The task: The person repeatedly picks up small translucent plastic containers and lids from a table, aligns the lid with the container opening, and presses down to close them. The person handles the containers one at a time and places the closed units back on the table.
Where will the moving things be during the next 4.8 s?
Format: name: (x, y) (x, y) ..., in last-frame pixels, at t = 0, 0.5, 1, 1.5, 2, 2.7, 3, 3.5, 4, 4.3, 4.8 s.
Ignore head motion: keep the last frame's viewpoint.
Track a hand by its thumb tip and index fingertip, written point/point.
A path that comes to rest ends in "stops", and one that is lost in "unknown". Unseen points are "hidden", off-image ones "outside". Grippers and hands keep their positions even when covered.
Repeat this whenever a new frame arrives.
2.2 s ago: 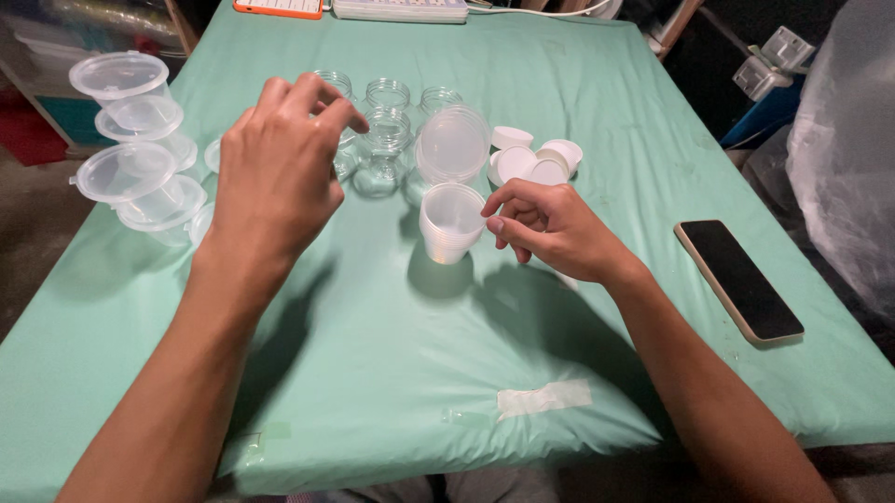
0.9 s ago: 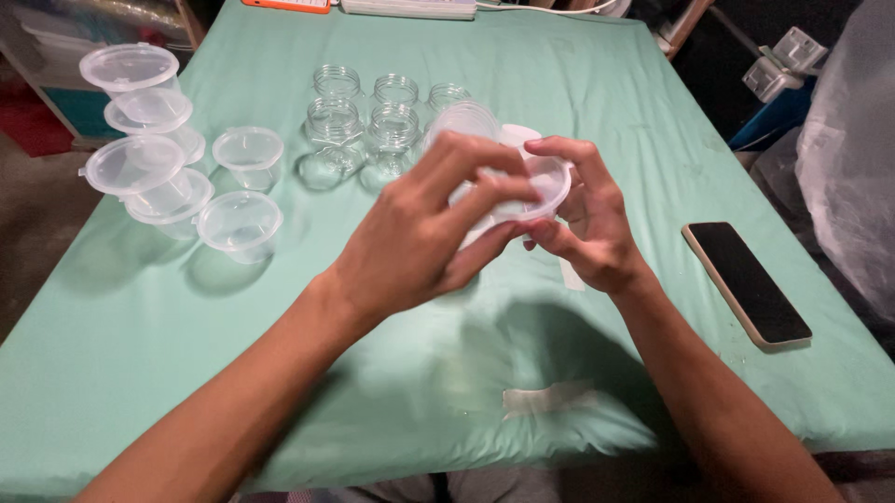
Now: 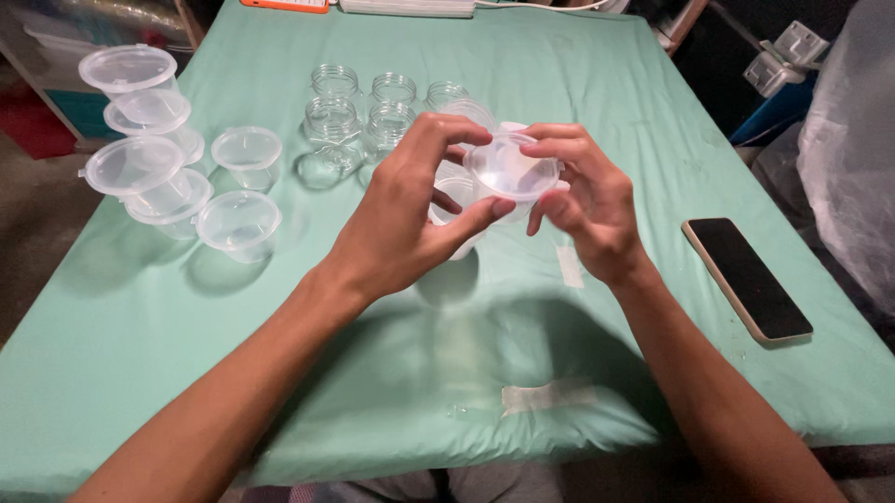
translucent plastic cup with hinged lid: (512, 173) (520, 178) (500, 191) (506, 179) (498, 172) (496, 198) (498, 191) (495, 194) (498, 181) (495, 183) (488, 185)
left hand: (509, 207)/(487, 137) (517, 222)/(494, 137) (507, 235)/(509, 154) (508, 215)/(501, 146) (494, 177)/(485, 152) (483, 174)/(484, 189) (500, 199)/(491, 159) (490, 186)/(487, 158) (484, 174)/(484, 155) (464, 151)/(487, 176) (468, 157)/(464, 148)
right hand: (550, 195)/(527, 149) (532, 220)/(535, 135) (520, 220)/(513, 149) (524, 215)/(520, 128) (511, 220)/(515, 144) (502, 251)/(507, 146) (508, 239)/(511, 141) (505, 245)/(510, 143) (504, 222)/(513, 142) (504, 218)/(507, 168) (505, 220)/(518, 198)

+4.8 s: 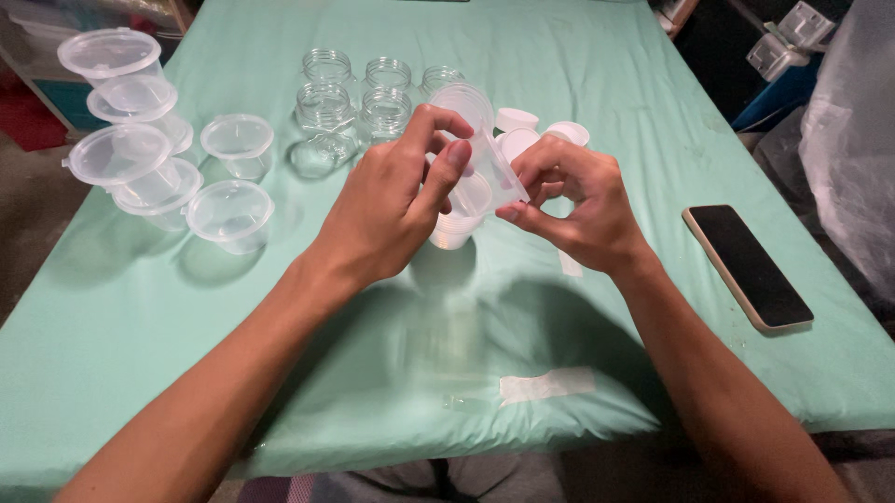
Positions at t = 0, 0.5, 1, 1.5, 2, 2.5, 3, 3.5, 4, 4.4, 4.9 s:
translucent plastic cup with hinged lid: (487, 173) (488, 175) (485, 164) (481, 174) (476, 185) (476, 188) (475, 187) (471, 198) (471, 190) (473, 181) (480, 175)
left hand: (465, 144)/(461, 135) (476, 159)/(463, 146) (467, 149)/(455, 147) (454, 148)/(448, 162) (453, 159)/(445, 177) (453, 160)/(442, 180) (452, 160)/(439, 179) (451, 165)/(441, 177) (483, 203)/(444, 181) (486, 197)/(453, 175) (495, 196)/(455, 182)
right hand: (504, 210)/(517, 187) (503, 210)/(513, 186) (514, 192)/(522, 178) (514, 190)/(526, 181) (504, 208)/(518, 204) (503, 212)/(515, 205) (503, 213)/(514, 208) (496, 227)/(497, 214) (497, 219)/(510, 222) (502, 210)/(519, 209) (530, 172)/(523, 156)

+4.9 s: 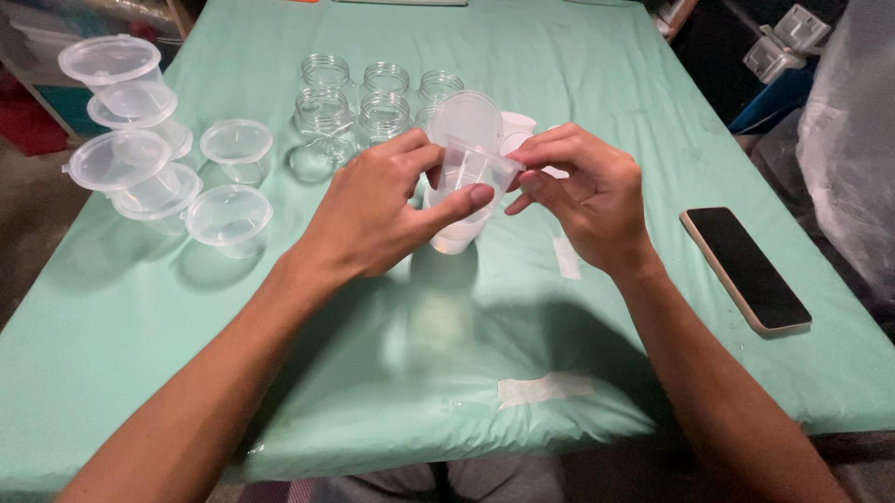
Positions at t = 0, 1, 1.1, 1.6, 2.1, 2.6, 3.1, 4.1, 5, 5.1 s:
translucent plastic cup with hinged lid: (474, 177) (481, 178) (481, 178) (485, 183) (521, 237) (513, 207) (491, 150) (460, 191) stops
left hand: (489, 199)/(450, 185) (495, 217)/(444, 190) (495, 217)/(442, 190) (495, 224)/(460, 181) (501, 281)/(505, 215) (499, 251)/(504, 148) (481, 198)/(461, 124) (460, 222)/(445, 179) (459, 213)/(433, 176) (457, 217)/(433, 183)
right hand: (524, 175)/(517, 159) (534, 169)/(529, 171) (533, 171)/(530, 171) (542, 161)/(534, 171) (609, 114)/(589, 138) (577, 130)/(561, 133) (549, 150)/(534, 149) (503, 198)/(494, 182) (497, 206)/(487, 194) (495, 207)/(488, 194)

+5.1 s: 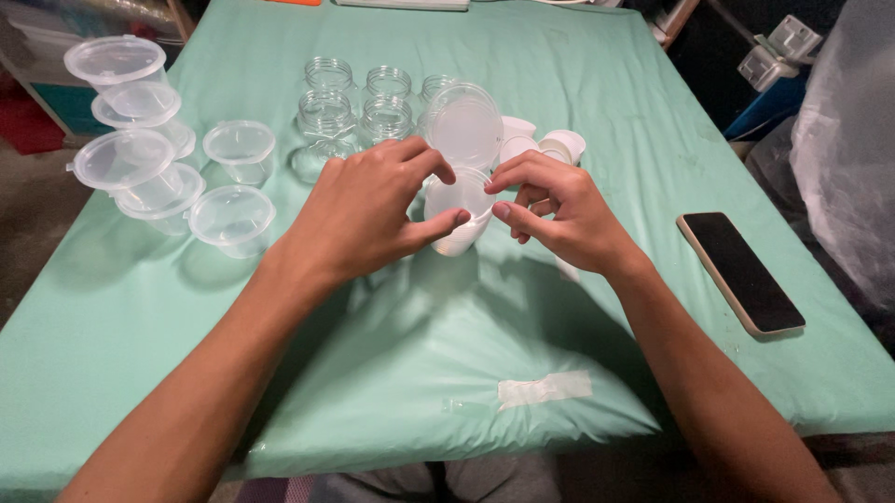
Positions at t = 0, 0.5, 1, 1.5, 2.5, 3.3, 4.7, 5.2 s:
translucent plastic cup with hinged lid: (130, 169) (130, 169) (130, 169) (130, 169) (130, 169) (130, 169) (110, 149) (93, 158)
left hand: (460, 219)/(437, 186) (461, 223)/(438, 197) (455, 213)/(434, 189) (347, 150)/(312, 123) (327, 167)/(280, 137) (300, 152)/(240, 143) (203, 162)/(227, 105) (196, 167)/(219, 112)

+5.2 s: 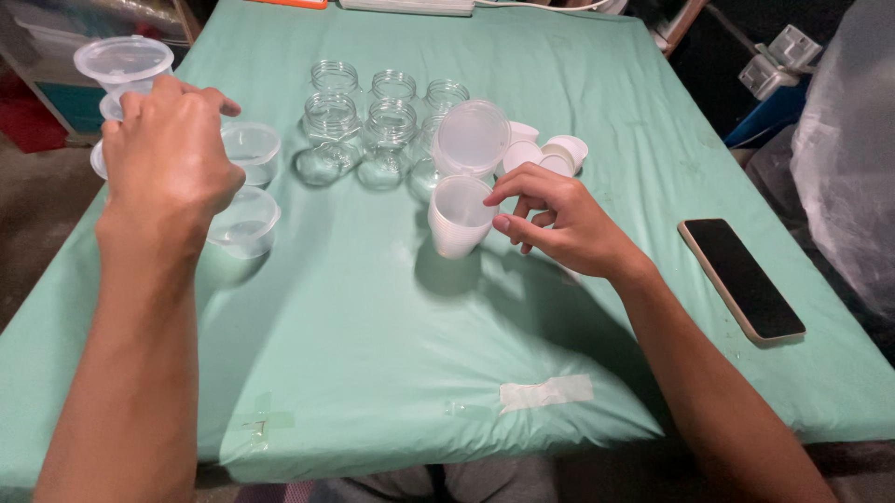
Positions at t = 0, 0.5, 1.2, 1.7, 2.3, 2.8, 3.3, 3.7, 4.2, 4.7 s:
translucent plastic cup with hinged lid: (102, 158) (106, 156) (294, 125) (467, 152) (489, 217) (506, 215) (507, 219) (500, 215) (498, 208) (497, 205)
left hand: (201, 168)/(225, 115) (202, 160)/(229, 98) (268, 133)/(328, 83) (426, 198)/(501, 188) (481, 204)/(520, 205) (472, 198)/(481, 190) (497, 216)/(480, 209) (496, 209)/(476, 202) (484, 199)/(462, 207) (486, 198)/(457, 203)
right hand: (496, 224)/(488, 208) (495, 225)/(488, 208) (495, 224)/(487, 205) (531, 196)/(525, 156) (505, 256)/(506, 199) (538, 204)/(526, 184) (520, 234)/(521, 187) (508, 248)/(514, 172) (505, 241)/(522, 153) (504, 242)/(528, 154)

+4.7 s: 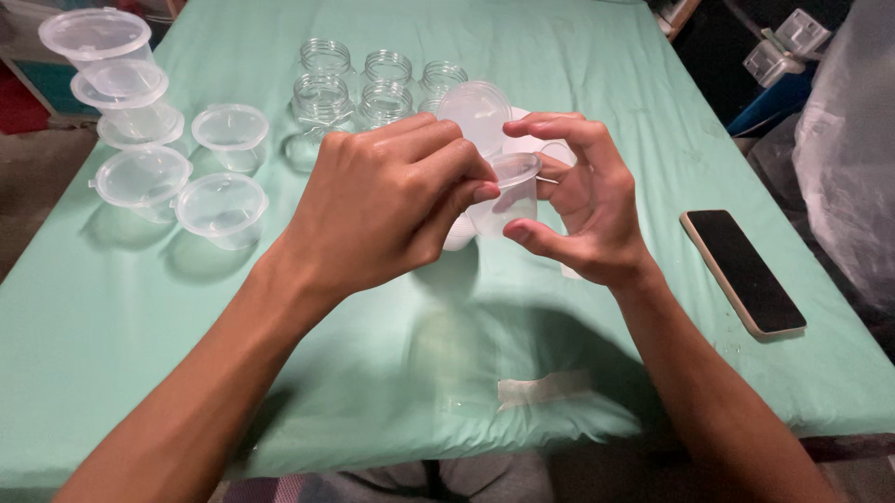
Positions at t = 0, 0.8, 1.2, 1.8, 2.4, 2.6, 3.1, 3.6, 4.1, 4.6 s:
translucent plastic cup with hinged lid: (503, 191) (505, 189) (504, 188) (504, 189) (506, 189) (505, 190) (505, 192) (503, 195) (501, 194) (474, 192)
left hand: (488, 183)/(458, 189) (489, 182)/(459, 183) (485, 177)/(459, 178) (485, 179)/(462, 179) (484, 178)/(463, 180) (483, 180)/(463, 182) (485, 181)/(459, 182) (485, 181)/(459, 182) (474, 180)/(457, 178) (451, 107)/(425, 109)
right hand: (506, 230)/(533, 136) (507, 228)/(543, 128) (508, 228)/(544, 126) (507, 228)/(543, 129) (508, 232)/(542, 126) (507, 235)/(540, 127) (508, 236)/(536, 130) (506, 238)/(534, 134) (503, 244)/(532, 139) (489, 250)/(518, 135)

